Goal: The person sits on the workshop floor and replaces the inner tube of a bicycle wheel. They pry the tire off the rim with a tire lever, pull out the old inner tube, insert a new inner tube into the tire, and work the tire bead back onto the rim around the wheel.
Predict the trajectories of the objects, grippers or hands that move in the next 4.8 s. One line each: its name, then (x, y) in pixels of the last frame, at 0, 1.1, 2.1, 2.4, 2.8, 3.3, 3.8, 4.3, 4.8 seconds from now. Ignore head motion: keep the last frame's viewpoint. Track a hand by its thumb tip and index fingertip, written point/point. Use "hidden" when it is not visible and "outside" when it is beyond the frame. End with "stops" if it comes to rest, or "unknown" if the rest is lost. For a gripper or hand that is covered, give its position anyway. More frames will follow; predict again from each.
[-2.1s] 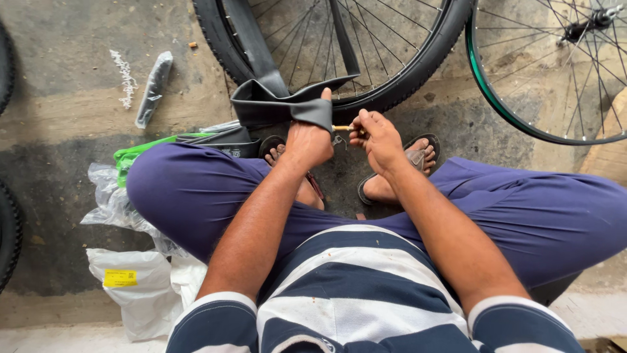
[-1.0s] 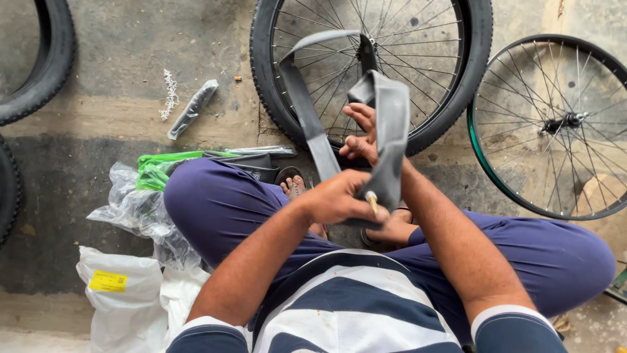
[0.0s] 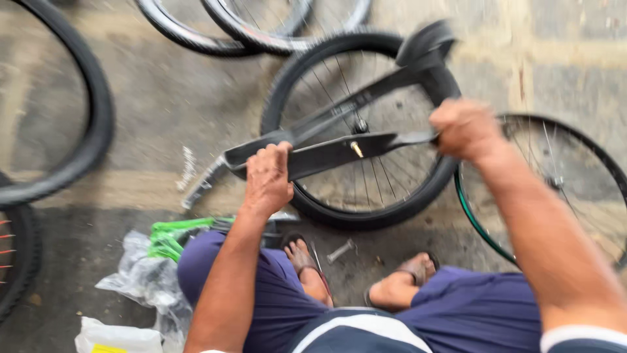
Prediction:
black rubber inner tube: (348, 147) (336, 195) (352, 187) (355, 201) (345, 205) (387, 178) (391, 178) (395, 184) (395, 188)
bicycle wheel with black knobby tire: (361, 126) (361, 126) (361, 126) (361, 126) (361, 126) (361, 126) (352, 133) (351, 142) (350, 149)
left hand: (292, 177)/(292, 148) (275, 152)/(280, 151) (303, 174)/(303, 176) (308, 189)/(307, 191) (324, 198)/(324, 197) (333, 214)/(338, 207) (333, 226)/(333, 230) (340, 228)/(338, 228) (341, 248)/(339, 243)
right hand: (437, 136)/(440, 128) (381, 214)/(397, 210) (404, 204)/(397, 193) (409, 190)/(411, 191) (374, 206)/(357, 193) (359, 220)/(352, 212) (343, 255)/(341, 226) (340, 260)/(344, 245) (351, 263)/(354, 258)

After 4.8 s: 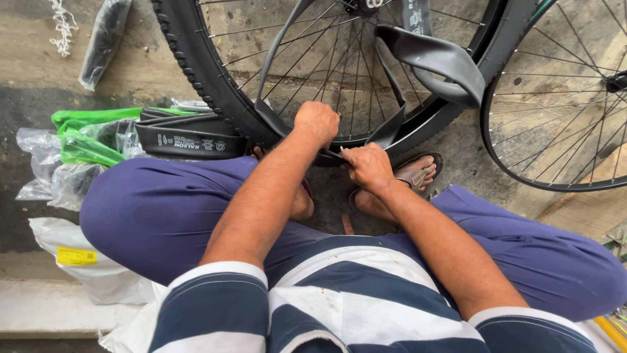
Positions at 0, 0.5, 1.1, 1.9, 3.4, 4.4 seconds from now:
black rubber inner tube: (421, 54) (418, 56) (421, 53) (420, 56) (423, 60) (412, 72)
bicycle wheel with black knobby tire: (364, 5) (358, 17) (360, 13) (362, 23) (369, 23) (378, 24)
right hand: (339, 162)/(343, 158) (346, 164)/(339, 156) (346, 163)/(342, 158) (344, 165)/(341, 156) (351, 147)/(351, 139) (349, 143)/(347, 132)

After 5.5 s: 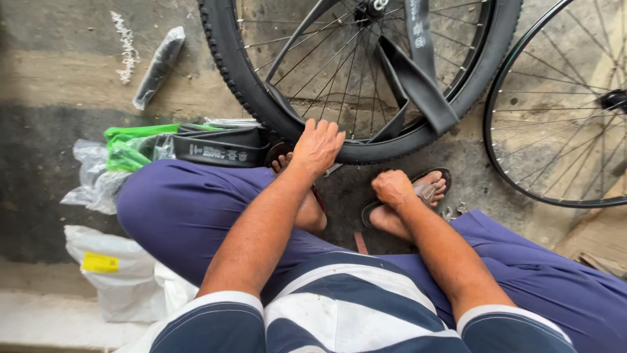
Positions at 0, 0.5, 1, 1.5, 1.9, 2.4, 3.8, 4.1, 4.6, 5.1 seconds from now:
black rubber inner tube: (411, 83) (407, 81) (404, 83) (408, 83) (407, 82) (407, 82) (372, 101) (348, 111) (435, 98) (423, 90)
bicycle wheel with black knobby tire: (370, 10) (368, 10) (369, 12) (371, 12) (367, 14) (365, 17) (361, 20) stops
left hand: (338, 141)/(338, 137) (333, 137)/(330, 137) (331, 139)/(329, 137) (331, 140)/(331, 136) (333, 138)/(331, 136) (333, 138)/(331, 137) (299, 122)/(295, 119) (303, 117)/(302, 116) (299, 120)/(296, 122) (298, 134)/(300, 131)
right hand: (373, 186)/(376, 187) (340, 124)/(334, 115) (338, 132)/(333, 127) (335, 132)/(334, 127) (326, 125)/(333, 124) (331, 118)/(339, 114) (370, 136)/(375, 103) (341, 163)/(353, 129) (532, 74)/(537, 52) (363, 127)/(345, 113)

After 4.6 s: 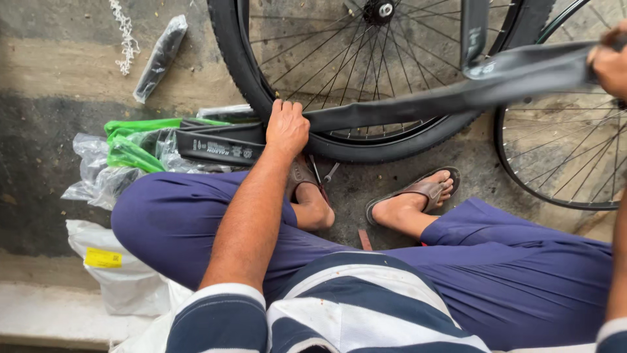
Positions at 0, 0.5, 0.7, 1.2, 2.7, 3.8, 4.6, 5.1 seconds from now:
black rubber inner tube: (451, 96) (439, 87) (448, 104) (442, 85) (360, 118) (428, 93) (468, 99) (504, 47)
left hand: (308, 116)/(305, 117) (307, 130)/(308, 126) (310, 124)/(310, 128) (316, 133)/(311, 134) (304, 120)/(298, 122) (329, 133)/(329, 130) (329, 138)/(331, 139) (301, 127)/(298, 125)
right hand: (553, 73)/(561, 49) (374, 124)/(355, 110) (375, 150)/(357, 142) (334, 170)/(329, 144) (399, 109)/(391, 96) (441, 89)/(437, 78) (357, 165)/(354, 144) (393, 165)/(395, 138)

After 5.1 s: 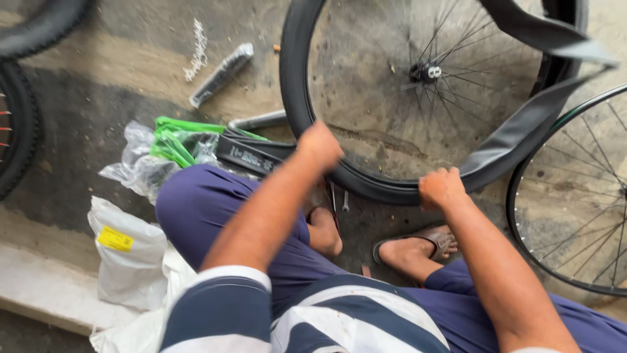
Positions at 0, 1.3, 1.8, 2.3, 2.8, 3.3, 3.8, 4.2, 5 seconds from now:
black rubber inner tube: (524, 123) (380, 112) (338, 136) (295, 110) (304, 126) (347, 164) (360, 161) (309, 118) (340, 151)
bicycle wheel with black knobby tire: (425, 73) (417, 75) (424, 80) (416, 81) (413, 82) (422, 69) (419, 80) (422, 86) (425, 74)
left hand: (329, 157)/(326, 155) (347, 78)/(358, 57) (316, 125)/(312, 115) (364, 193)/(364, 189) (386, 215)/(394, 193) (314, 175)/(328, 154) (324, 175)/(333, 160) (335, 175)/(333, 175) (317, 131)/(340, 118)
right hand: (407, 209)/(413, 185) (409, 187)/(422, 166) (404, 202)/(415, 172) (421, 206)/(414, 192) (443, 204)/(445, 196) (375, 179)/(378, 158) (388, 183)/(390, 183) (365, 198)/(372, 198) (357, 176)/(366, 151)

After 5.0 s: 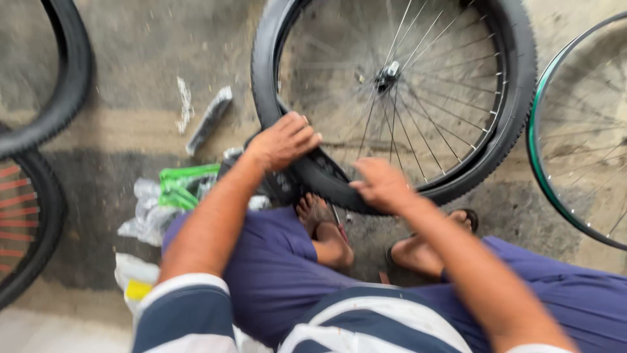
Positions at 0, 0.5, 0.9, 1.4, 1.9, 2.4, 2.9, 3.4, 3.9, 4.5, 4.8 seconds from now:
bicycle wheel with black knobby tire: (388, 76) (383, 76) (383, 77) (384, 76) (384, 75) (389, 73) (400, 97) (481, 206) (500, 204) (471, 140) (477, 161)
left hand: (303, 151)/(321, 134) (321, 178)/(325, 172) (322, 180)/(324, 176) (298, 196)/(305, 164) (294, 155)/(287, 120) (307, 139)/(287, 135) (274, 87)/(243, 36) (500, 144)/(469, 40) (399, 196)/(350, 137) (432, 101)/(404, 35) (444, 86)/(421, 5)
right hand: (350, 184)/(353, 159) (343, 213)/(347, 180) (342, 215)/(343, 184) (425, 210)/(424, 188) (418, 197)/(415, 188) (403, 201)/(397, 188) (334, 237)/(323, 221) (365, 190)/(399, 97) (396, 149)/(437, 76) (316, 172)/(313, 153) (322, 228)/(334, 207)

